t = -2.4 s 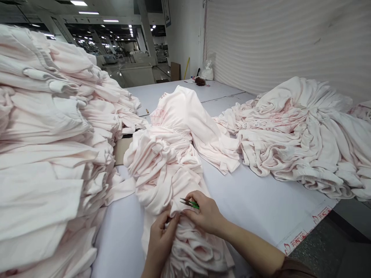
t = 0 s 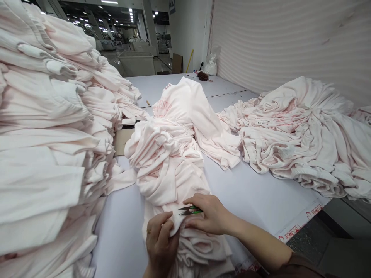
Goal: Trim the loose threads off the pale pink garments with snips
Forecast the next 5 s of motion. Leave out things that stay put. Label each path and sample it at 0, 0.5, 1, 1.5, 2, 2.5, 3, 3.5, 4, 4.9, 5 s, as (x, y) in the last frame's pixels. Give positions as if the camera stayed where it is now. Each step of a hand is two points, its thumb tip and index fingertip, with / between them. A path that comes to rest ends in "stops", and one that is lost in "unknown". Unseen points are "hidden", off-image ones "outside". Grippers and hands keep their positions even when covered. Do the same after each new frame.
green-handled thread snips: (191, 210) (186, 209) (188, 207) (207, 188) (200, 174) (204, 182) (201, 192) (199, 194) (197, 195) (191, 193) (195, 179)
tied bundle of pale pink garments: (176, 162) (177, 163) (179, 160) (182, 158) (181, 157) (183, 151) (182, 152) stops
left hand: (174, 222)/(176, 228) (170, 210)/(167, 202) (174, 205)/(172, 199) (190, 214)/(187, 218) (176, 247)/(185, 247) (190, 191)/(190, 197) (181, 203)/(188, 205) (180, 204)/(188, 207) (181, 203)/(188, 207) (178, 191)/(173, 185) (187, 198)/(184, 196)
right hand: (186, 217)/(184, 207) (183, 216)/(181, 209) (186, 212)/(184, 207) (203, 191)/(202, 191) (197, 177)/(197, 177) (199, 184)/(194, 174) (198, 199)/(194, 192) (196, 197)/(192, 194) (195, 197)/(191, 195) (191, 193)/(188, 191) (189, 181)/(187, 176)

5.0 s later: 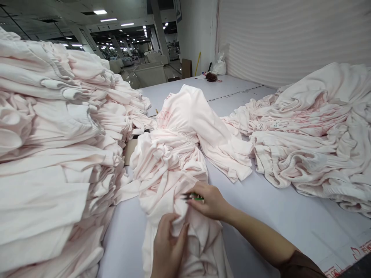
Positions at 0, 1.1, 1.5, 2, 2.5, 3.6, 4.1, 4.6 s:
green-handled thread snips: (193, 198) (195, 204) (193, 220) (193, 218) (191, 212) (176, 176) (169, 190) (160, 209)
tied bundle of pale pink garments: (178, 167) (177, 167) (178, 168) (178, 168) (178, 168) (175, 167) (173, 168) (164, 168)
left hand: (182, 222)/(179, 218) (173, 227)/(174, 225) (176, 227)/(178, 230) (176, 228)/(178, 235) (175, 227)/(176, 226) (163, 241)/(168, 244) (160, 246)/(161, 247) (144, 217)/(146, 214)
right hand: (186, 200)/(185, 194) (195, 209)/(189, 207) (190, 227)/(187, 218) (189, 225)/(185, 218) (191, 216)/(186, 211) (175, 182)/(177, 184) (172, 191)/(162, 187) (151, 217)/(162, 219)

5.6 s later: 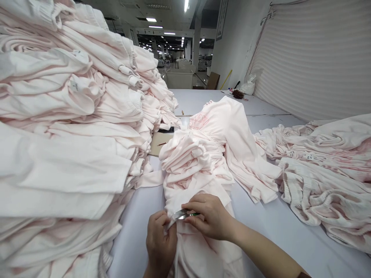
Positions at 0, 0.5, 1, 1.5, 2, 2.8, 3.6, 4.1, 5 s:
green-handled thread snips: (187, 215) (187, 210) (186, 211) (185, 211) (190, 200) (216, 186) (216, 196) (222, 216) (221, 216)
tied bundle of pale pink garments: (200, 166) (200, 166) (200, 166) (200, 166) (200, 167) (206, 167) (209, 164) stops
left hand: (170, 217)/(172, 223) (171, 217)/(173, 223) (171, 217)/(173, 224) (171, 217)/(173, 224) (170, 213)/(168, 209) (175, 219)/(172, 221) (205, 204)/(205, 202) (201, 215)/(208, 228) (201, 218)/(208, 232)
right hand: (184, 218)/(180, 209) (185, 213)/(182, 208) (185, 212)/(183, 207) (182, 214)/(180, 208) (192, 203)/(187, 203) (208, 190)/(208, 187) (215, 202)/(213, 194) (219, 220)/(215, 212) (218, 221)/(213, 213)

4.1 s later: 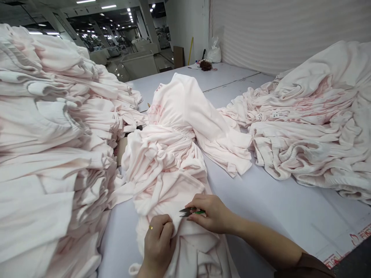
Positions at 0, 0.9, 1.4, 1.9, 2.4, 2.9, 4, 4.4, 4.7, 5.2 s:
green-handled thread snips: (192, 212) (189, 213) (189, 211) (187, 204) (184, 206) (186, 200) (179, 209) (178, 172) (180, 191) (182, 183)
left hand: (166, 222)/(173, 233) (166, 226)/(173, 238) (163, 226)/(172, 239) (165, 217)/(164, 213) (161, 209)/(162, 203) (164, 210)/(166, 204) (167, 210)/(167, 201) (164, 225)/(166, 222) (157, 197)/(158, 194) (164, 209)/(164, 214)
right hand: (188, 218)/(184, 210) (185, 221)/(180, 213) (185, 219)/(180, 213) (188, 209)/(183, 208) (180, 211)/(177, 206) (183, 206)/(180, 200) (179, 213)/(177, 205) (176, 181)/(176, 175) (174, 194)/(168, 192) (179, 190)/(174, 187)

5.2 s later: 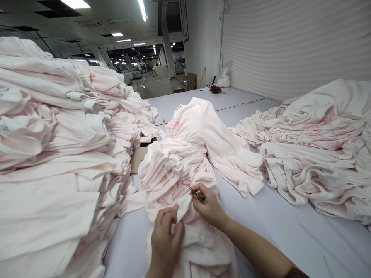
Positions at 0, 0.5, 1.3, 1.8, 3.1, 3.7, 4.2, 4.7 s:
green-handled thread snips: (197, 195) (193, 217) (192, 219) (191, 216) (208, 194) (204, 207) (203, 209) (209, 227)
left hand: (179, 219)/(179, 224) (175, 227)/(181, 228) (175, 228)/(180, 232) (175, 227)/(180, 233) (181, 229)/(179, 229) (195, 213)/(193, 217) (186, 227)/(188, 226) (187, 235)/(188, 251)
right hand: (194, 201)/(190, 197) (190, 223)/(188, 215) (188, 221)/(186, 217) (187, 220)/(184, 215) (201, 198)/(201, 194) (198, 208)/(197, 209) (203, 212)/(198, 208) (206, 230)/(201, 224)

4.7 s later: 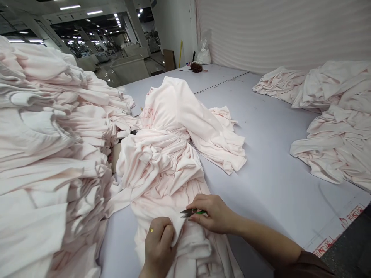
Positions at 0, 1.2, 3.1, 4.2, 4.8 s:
green-handled thread snips: (193, 212) (193, 208) (265, 213) (285, 263) (277, 262)
tied bundle of pale pink garments: (168, 164) (170, 164) (170, 177) (182, 186) (184, 184)
left hand: (172, 224)/(174, 238) (170, 219)/(170, 214) (220, 266)/(217, 256) (250, 259)/(262, 272) (249, 259)/(261, 275)
right hand: (190, 216)/(185, 211) (194, 213)/(189, 210) (260, 217)/(255, 215) (278, 271)/(273, 258) (273, 268)/(265, 255)

